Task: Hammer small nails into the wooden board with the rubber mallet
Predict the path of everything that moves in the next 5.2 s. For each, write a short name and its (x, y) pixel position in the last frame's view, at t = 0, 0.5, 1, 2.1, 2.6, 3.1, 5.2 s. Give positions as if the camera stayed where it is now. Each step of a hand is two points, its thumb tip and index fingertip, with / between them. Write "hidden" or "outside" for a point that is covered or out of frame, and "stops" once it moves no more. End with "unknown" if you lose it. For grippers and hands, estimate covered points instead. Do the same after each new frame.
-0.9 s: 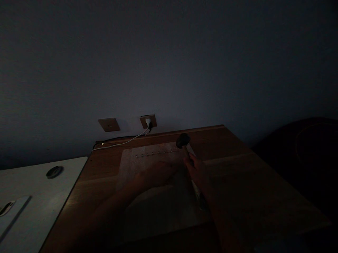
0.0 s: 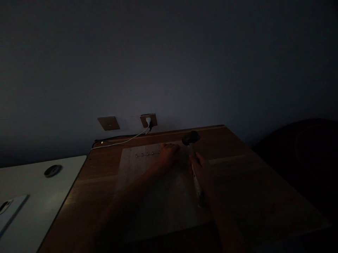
rubber mallet with black head and pale handle: (194, 162) (195, 163) (195, 164) (195, 165) (196, 164) hidden (233, 171)
light wooden board: (157, 183) (157, 183) (157, 183) (157, 183) (157, 183) (162, 184) (214, 165)
left hand: (177, 151)/(180, 150) (176, 151)/(179, 148) (177, 151)/(179, 142) (177, 151)/(179, 142) (176, 149)/(178, 142) (133, 175)/(139, 170) (185, 189)/(188, 180)

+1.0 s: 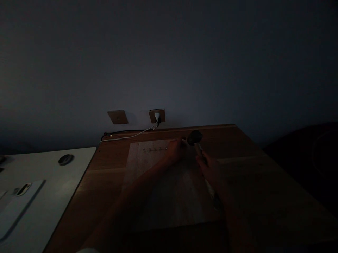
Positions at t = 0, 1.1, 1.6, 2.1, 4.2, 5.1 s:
rubber mallet with black head and pale handle: (203, 162) (202, 163) (204, 162) hidden (242, 172) (187, 182)
light wooden board: (165, 179) (165, 179) (165, 179) (169, 179) (222, 165) (172, 175)
left hand: (184, 148)/(187, 140) (184, 148)/(187, 139) (184, 146)/(186, 139) (142, 169)/(147, 164) (192, 186)/(195, 177) (134, 201)/(140, 185)

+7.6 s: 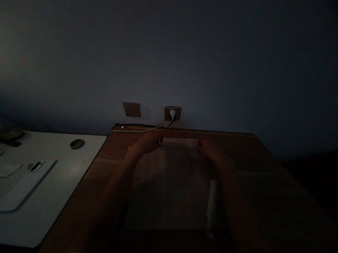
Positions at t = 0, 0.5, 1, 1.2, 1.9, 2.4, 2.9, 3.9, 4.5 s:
left hand: (158, 145)/(161, 144) (160, 146)/(163, 149) (161, 143)/(165, 147) (162, 145)/(166, 148) (164, 146)/(167, 147) (164, 148)/(169, 148) (168, 145)/(167, 145) (168, 140)/(168, 143) (173, 144)/(172, 146)
right hand: (200, 146)/(198, 149) (193, 146)/(191, 149) (189, 146)/(183, 147) (188, 147)/(183, 147) (186, 146)/(180, 145) (184, 142)/(181, 140) (184, 141)/(181, 140) (180, 143)/(178, 142) (182, 141)/(180, 142)

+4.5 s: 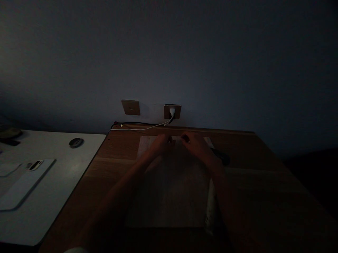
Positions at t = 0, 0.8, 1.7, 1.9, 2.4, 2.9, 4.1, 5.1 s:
rubber mallet with black head and pale handle: (212, 184) (212, 184) (212, 184) (212, 184) (212, 184) (212, 184) (212, 184) (210, 192)
light wooden board: (178, 176) (178, 176) (178, 176) (178, 176) (178, 176) (179, 177) (120, 177) (170, 183)
bunch of small metal nails: hidden (179, 145) (193, 156) (194, 157) (182, 175) stops
left hand: (172, 143)/(171, 144) (186, 138)/(184, 143) (200, 151)/(195, 163) (202, 153)/(200, 164) (136, 178)/(140, 168) (134, 199)/(136, 183) (71, 182)/(73, 184) (176, 170)/(178, 167)
right hand: (182, 140)/(180, 140) (193, 126)/(190, 124) (199, 124)/(196, 123) (204, 124)/(200, 122) (216, 150)/(213, 145) (222, 189)/(223, 180) (160, 197)/(160, 182) (203, 195)/(203, 179)

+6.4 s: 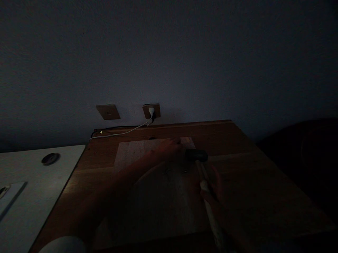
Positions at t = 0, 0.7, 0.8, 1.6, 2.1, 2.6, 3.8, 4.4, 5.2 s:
rubber mallet with black head and pale handle: (204, 186) (208, 183) (207, 181) (197, 172) (202, 175) (206, 177) (190, 170) (200, 180) (202, 181)
left hand: (177, 149)/(180, 149) (178, 149)/(182, 144) (178, 150)/(182, 144) (179, 150)/(182, 140) (177, 149)/(179, 141) (188, 175)/(189, 175) (169, 150)/(174, 140) (170, 169)/(173, 162) (162, 149)/(165, 150)
right hand: (202, 186)/(213, 167) (200, 172)/(201, 179) (200, 168)/(198, 176) (190, 166)/(190, 155) (195, 168)/(196, 158) (201, 175)/(200, 162) (183, 164)/(183, 153) (193, 177)/(195, 165) (195, 178)/(196, 166)

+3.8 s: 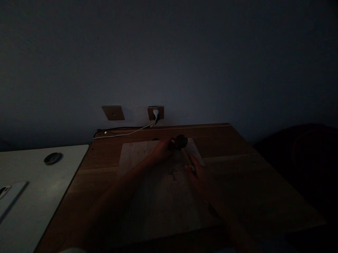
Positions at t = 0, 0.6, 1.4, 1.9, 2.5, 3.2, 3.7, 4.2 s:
rubber mallet with black head and pale handle: (193, 170) (203, 179) (204, 180) (204, 181) (202, 179) (184, 169) (186, 168) (190, 172)
left hand: (172, 151)/(176, 141) (174, 169)/(176, 163) (165, 149)/(168, 150) (166, 150)/(170, 152) (166, 150)/(169, 149) (166, 151)/(169, 141) (162, 152)/(163, 149) unknown
right hand: (187, 164)/(186, 154) (197, 176)/(197, 165) (198, 177)/(198, 166) (197, 177)/(197, 167) (195, 175)/(196, 165) (177, 165)/(176, 154) (177, 164)/(178, 154) (184, 167)/(183, 156)

